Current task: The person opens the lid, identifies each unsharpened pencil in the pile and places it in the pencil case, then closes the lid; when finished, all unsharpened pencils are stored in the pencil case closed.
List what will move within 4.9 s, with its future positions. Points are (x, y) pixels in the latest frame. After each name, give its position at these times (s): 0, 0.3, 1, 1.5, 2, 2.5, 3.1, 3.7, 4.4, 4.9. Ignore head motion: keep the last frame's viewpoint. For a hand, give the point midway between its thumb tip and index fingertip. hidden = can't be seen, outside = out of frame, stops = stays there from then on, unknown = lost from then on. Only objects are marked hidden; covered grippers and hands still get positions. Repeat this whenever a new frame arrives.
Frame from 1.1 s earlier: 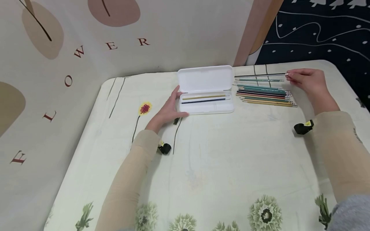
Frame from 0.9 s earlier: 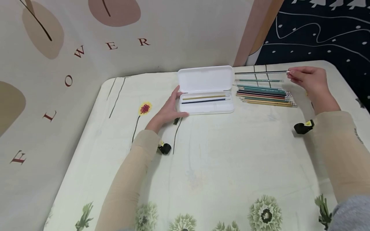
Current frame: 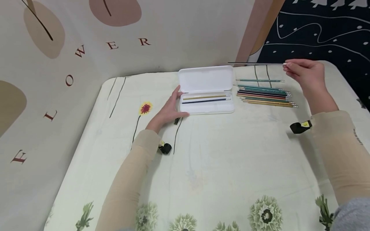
dark navy pencil: (257, 64) (252, 66) (239, 75) (229, 83) (222, 91) (218, 94) (212, 96) (208, 100) stops
right hand: (283, 60) (278, 62) (262, 69) (250, 75) (241, 81) (235, 84) (228, 89) (230, 89) (245, 85) (258, 84)

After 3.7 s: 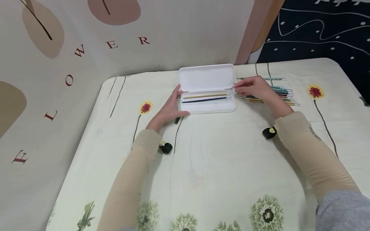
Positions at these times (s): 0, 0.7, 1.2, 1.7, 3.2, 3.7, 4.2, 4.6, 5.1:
right hand: (230, 87) (245, 83) (259, 83) (272, 84) (284, 94) (286, 96) (286, 97) (286, 97) (286, 92)

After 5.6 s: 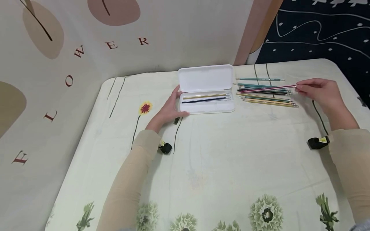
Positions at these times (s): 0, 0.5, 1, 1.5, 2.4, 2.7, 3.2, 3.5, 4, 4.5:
red striped pencil: (268, 89) (268, 85) (264, 83) (258, 82) (243, 83) (238, 85) (227, 88) (221, 91) (213, 93) (208, 94)
right hand: (292, 84) (293, 79) (290, 76) (282, 74) (266, 73) (260, 74) (247, 79) (239, 80) (231, 84) (226, 86)

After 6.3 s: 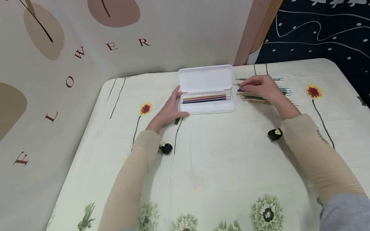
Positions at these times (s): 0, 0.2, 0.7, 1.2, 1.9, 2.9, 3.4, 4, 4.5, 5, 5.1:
gold striped pencil: (263, 96) (263, 96) (263, 96) (263, 96) (263, 96) (263, 96) (263, 97) (264, 95) (267, 90) (268, 84) (267, 83)
right hand: (237, 85) (243, 84) (261, 84) (277, 86) (283, 92) (282, 98) (283, 98) (284, 94) (291, 84) (294, 75) (294, 74)

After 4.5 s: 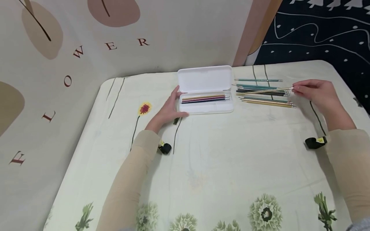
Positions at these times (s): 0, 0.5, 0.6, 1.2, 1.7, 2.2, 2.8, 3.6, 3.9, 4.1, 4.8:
gold striped pencil: (265, 91) (267, 85) (266, 83) (255, 83) (242, 85) (231, 87) (216, 93) (206, 96) stops
right hand: (289, 85) (293, 76) (293, 75) (282, 72) (266, 73) (252, 76) (235, 83) (224, 88) (226, 89) (228, 88) (247, 81)

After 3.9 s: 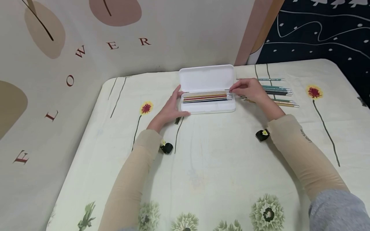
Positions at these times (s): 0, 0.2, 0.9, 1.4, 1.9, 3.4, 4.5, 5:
right hand: (227, 88) (230, 87) (249, 81) (265, 78) (276, 80) (286, 92) (291, 93) (294, 91)

